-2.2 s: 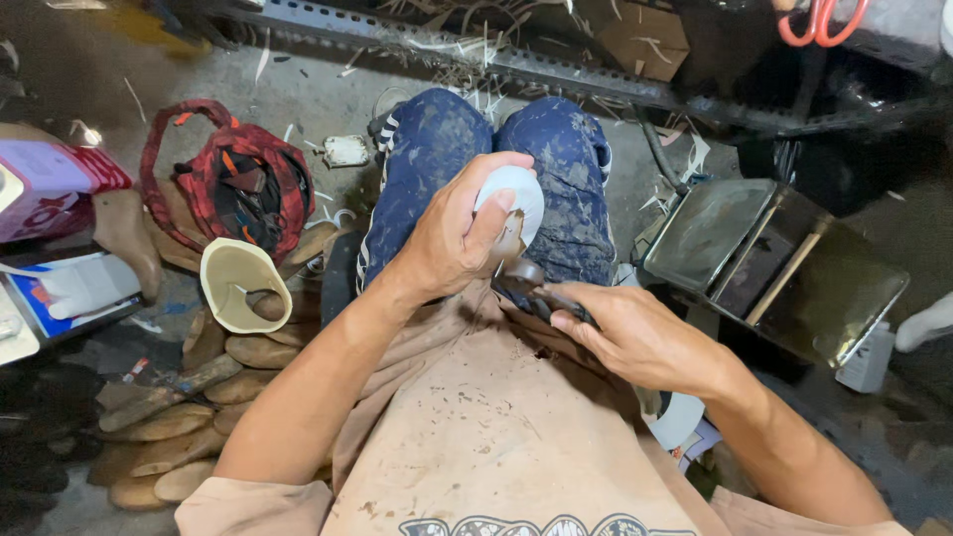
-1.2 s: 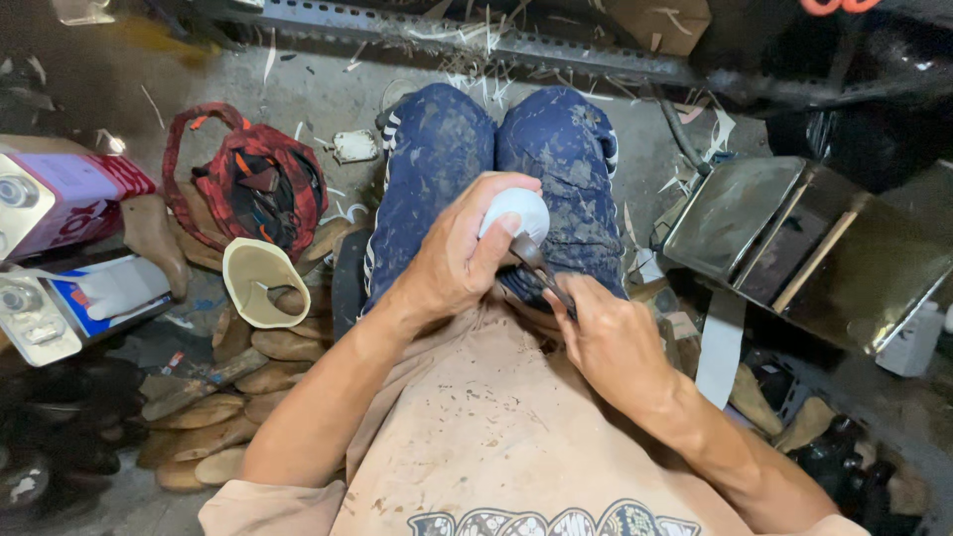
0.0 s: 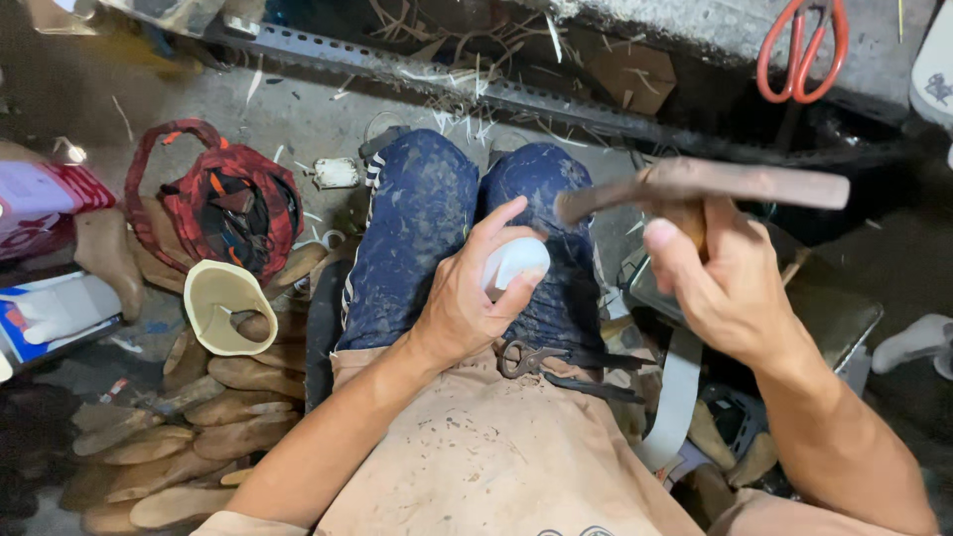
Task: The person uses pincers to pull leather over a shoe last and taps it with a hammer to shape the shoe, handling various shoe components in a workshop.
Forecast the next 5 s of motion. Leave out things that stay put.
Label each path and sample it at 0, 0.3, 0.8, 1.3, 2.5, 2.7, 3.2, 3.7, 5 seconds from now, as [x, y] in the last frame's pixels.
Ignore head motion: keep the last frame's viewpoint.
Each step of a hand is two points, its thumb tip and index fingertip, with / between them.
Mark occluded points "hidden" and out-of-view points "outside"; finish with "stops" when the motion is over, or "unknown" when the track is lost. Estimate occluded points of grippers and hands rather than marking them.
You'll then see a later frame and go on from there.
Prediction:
white leather shoe on a wooden last: [515, 268] [506, 270] [508, 265] [473, 275] [455, 272] [452, 273] [448, 278] [457, 266] [506, 338]
wooden-handled hammer: [688, 201] [640, 256] [657, 239] [589, 239] [552, 297] [527, 272] [511, 247] [557, 297] [693, 264]
left hand: [535, 275]/[519, 203] [539, 276]/[514, 199] [526, 273]/[503, 193] [449, 245]/[405, 195] [441, 244]/[405, 198] [435, 242]/[405, 200] [426, 243]/[397, 196] [441, 236]/[398, 189] [540, 379]/[535, 258]
right hand: [658, 228]/[661, 221] [592, 274]/[569, 238] [605, 254]/[591, 215] [581, 274]/[572, 245] [518, 283]/[523, 289] [513, 275]/[523, 256] [517, 271]/[525, 271] [491, 284]/[494, 282] [666, 271]/[657, 254]

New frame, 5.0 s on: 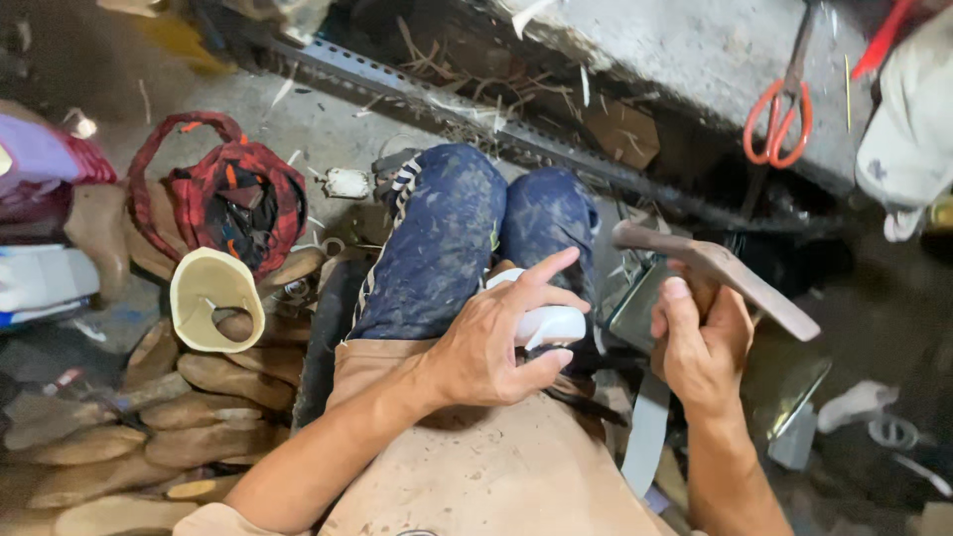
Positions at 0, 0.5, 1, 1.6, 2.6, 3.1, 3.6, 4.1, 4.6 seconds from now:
white leather shoe on a wooden last: [543, 319] [557, 329] [546, 317] [523, 311] [519, 326] [527, 246] [542, 253] [503, 255] [486, 243]
wooden-handled hammer: [703, 271] [759, 405] [755, 381] [687, 312] [713, 206] [758, 155] [761, 241] [735, 53] [756, 109]
left hand: [570, 358]/[577, 249] [576, 360]/[576, 265] [568, 345]/[565, 254] [539, 344]/[529, 251] [503, 382]/[557, 372] [565, 318]/[551, 239] [513, 292]/[508, 239] [484, 296]/[479, 251] [456, 206]/[503, 204]
right hand: [674, 281]/[665, 268] [689, 399]/[684, 428] [660, 380]/[658, 358] [630, 329]/[631, 378] [699, 217]/[701, 192] [701, 180]/[712, 157] [688, 261]/[660, 302] [713, 44]/[730, 42] [574, 181]/[573, 167]

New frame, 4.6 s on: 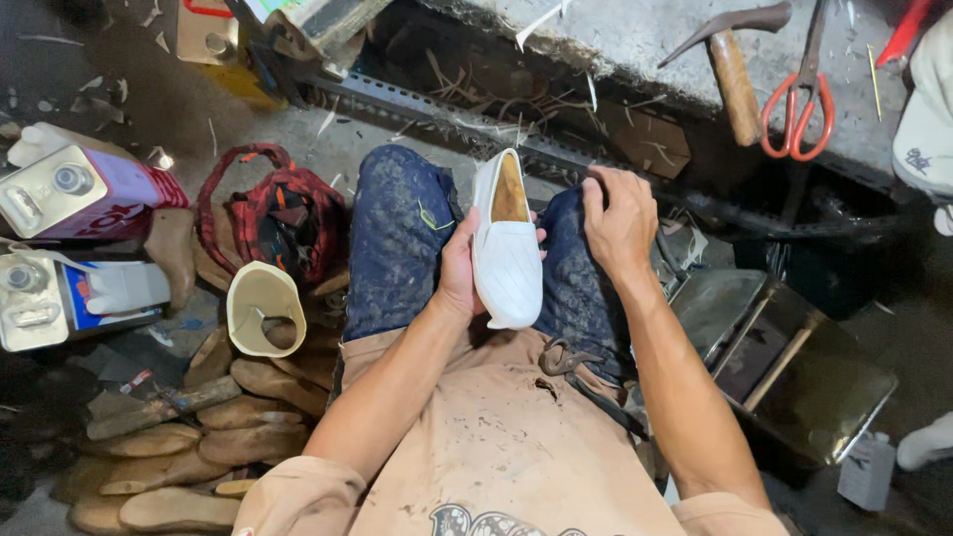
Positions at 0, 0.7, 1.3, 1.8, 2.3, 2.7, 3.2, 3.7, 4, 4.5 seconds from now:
white leather shoe on a wooden last: [505, 243] [504, 242] [508, 267] [536, 257] [574, 240] [580, 250] [572, 254] [564, 249] [570, 256] [562, 258]
dark metal pincers: [593, 386] [593, 386] [593, 379] [643, 332] [640, 282] [636, 264] [637, 330] [625, 335] [627, 288] [623, 293]
left hand: [475, 207]/[520, 206] [460, 208]/[521, 218] [480, 234]/[527, 241] [552, 275]/[543, 213] [583, 237]/[584, 208] [575, 252]/[591, 225] [573, 272]/[585, 219] [565, 250]/[573, 212] [559, 286]/[585, 229] [565, 286]/[578, 223]
right hand: [589, 182]/[588, 169] [610, 183]/[601, 178] [606, 353]/[623, 356] [639, 346]/[598, 359] [630, 312]/[628, 337] [657, 305]/[622, 327] [652, 382]/[625, 365] [618, 366]/[609, 368] [636, 323]/[604, 325] [650, 338]/[631, 312]

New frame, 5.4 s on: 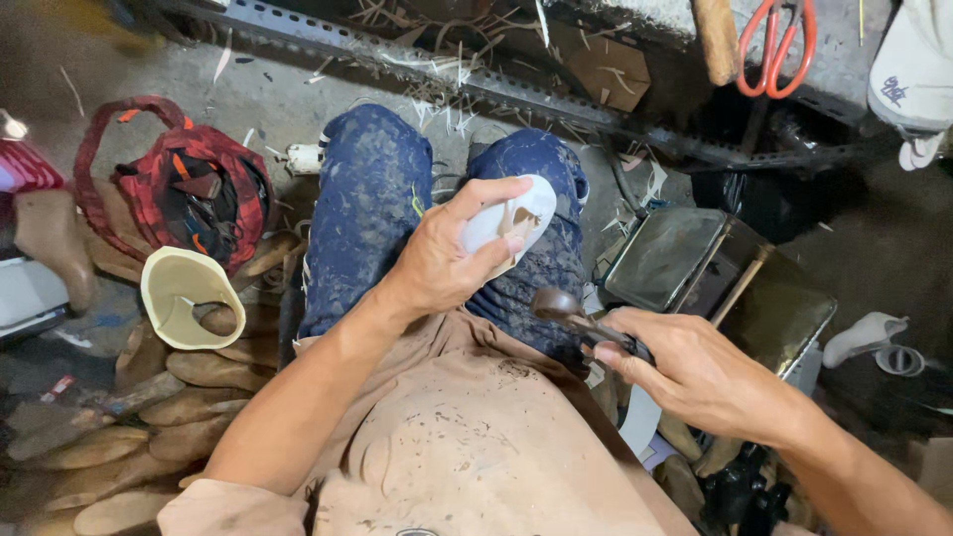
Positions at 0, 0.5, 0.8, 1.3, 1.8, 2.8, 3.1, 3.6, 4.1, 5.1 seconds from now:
white leather shoe on a wooden last: [506, 226] [530, 236] [530, 240] [525, 242] [508, 220] [512, 243] [502, 236] [502, 228] [515, 241] [516, 248]
dark metal pincers: [591, 331] [594, 288] [590, 300] [592, 313] [565, 276] [558, 303] [563, 300] [559, 249] [559, 289] [551, 355]
wooden-handled hammer: [716, 36] [716, 36] [716, 36] [716, 36] [716, 36] [716, 36] [716, 36] [716, 36] [716, 36] outside
left hand: [514, 242]/[524, 192] [518, 260]/[555, 215] [538, 266]/[526, 179] [535, 265]/[566, 230] [525, 248]/[531, 179] [534, 257]/[533, 211] [498, 217]/[514, 171] [508, 224]/[520, 192] [517, 242]/[532, 206] [562, 259]/[553, 217]
right hand: [600, 352]/[612, 361] [606, 308]/[569, 321] [595, 318]/[607, 350] [600, 334]/[569, 339] [564, 295]/[553, 301] [560, 322]/[558, 314] [571, 317]/[554, 314] [589, 270]/[571, 274] [574, 306]/[560, 285] outside

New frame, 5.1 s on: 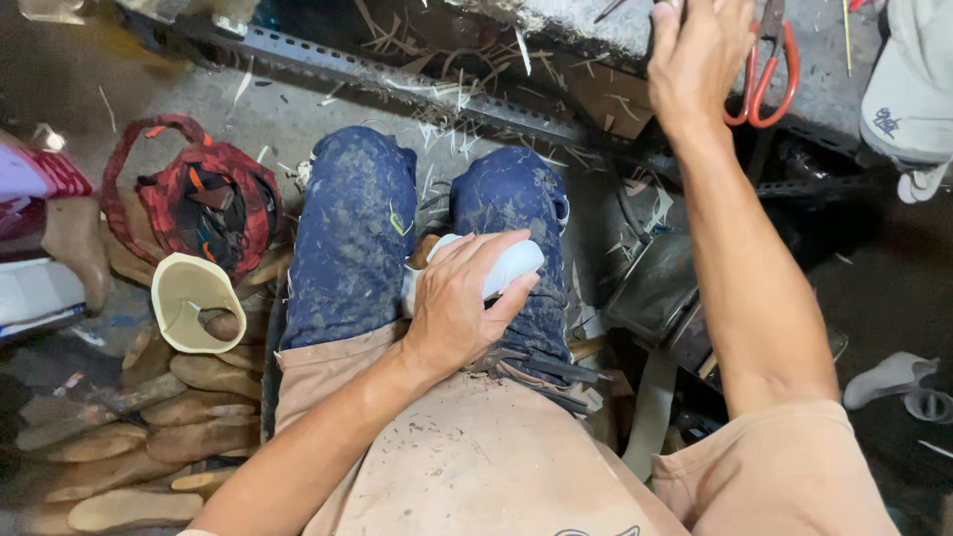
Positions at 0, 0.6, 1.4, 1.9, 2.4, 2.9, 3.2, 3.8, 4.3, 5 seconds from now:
white leather shoe on a wooden last: [488, 266] [487, 264] [472, 240] [469, 224] [467, 225] [458, 239] [456, 254] [457, 260] [452, 261] [473, 292]
wooden-handled hammer: [673, 10] [624, 267] [603, 225] [597, 277] [573, 253] [627, 233] [666, 270] [603, 283] [664, 279] outside
left hand: [532, 278]/[526, 238] [531, 273]/[534, 237] [490, 211]/[482, 180] [483, 212]/[472, 178] [475, 211]/[468, 174] [493, 199]/[501, 149] [522, 270]/[504, 186] [534, 273]/[508, 197] [534, 265]/[504, 198] [532, 321]/[528, 272]
right hand: [664, 9]/outside [591, 288]/[581, 272] [577, 252]/[566, 235] [545, 269]/[530, 287] [538, 258]/[535, 251] [598, 256]/[581, 253] [636, 270]/[613, 271] [562, 290]/[572, 284] [627, 289]/[630, 311] outside

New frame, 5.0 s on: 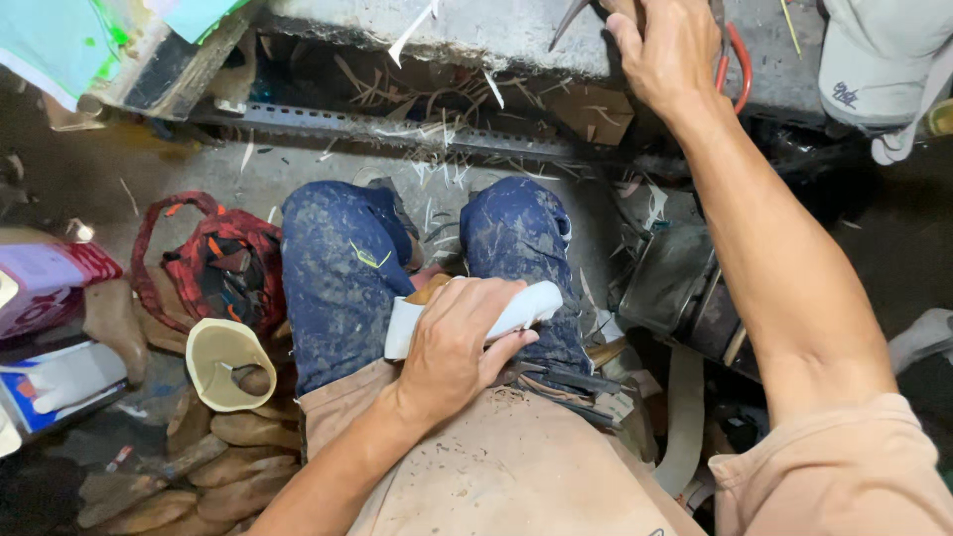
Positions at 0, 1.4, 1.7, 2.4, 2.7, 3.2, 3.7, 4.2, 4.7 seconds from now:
white leather shoe on a wooden last: [476, 313] [503, 284] [495, 281] [503, 282] [500, 292] [498, 289] [479, 287] stops
dark metal pincers: [563, 390] [573, 300] [581, 303] [577, 343] [579, 317] [591, 321] [579, 312] [578, 301] [563, 318]
wooden-handled hammer: [621, 13] [655, 80] stops
left hand: [535, 332]/[524, 286] [511, 294]/[526, 246] [502, 290]/[519, 245] [515, 287]/[524, 247] [506, 322]/[528, 256] [520, 309]/[520, 256] [512, 302]/[531, 271] [508, 287]/[517, 250] [518, 290]/[524, 252]
right hand: [617, 19]/outside [588, 318]/[581, 331] [604, 325]/[614, 339] [580, 362]/[566, 352] [599, 332]/[572, 332] [601, 344]/[625, 381] [591, 333]/[570, 314] [627, 319]/[613, 294] [588, 354]/[583, 320]

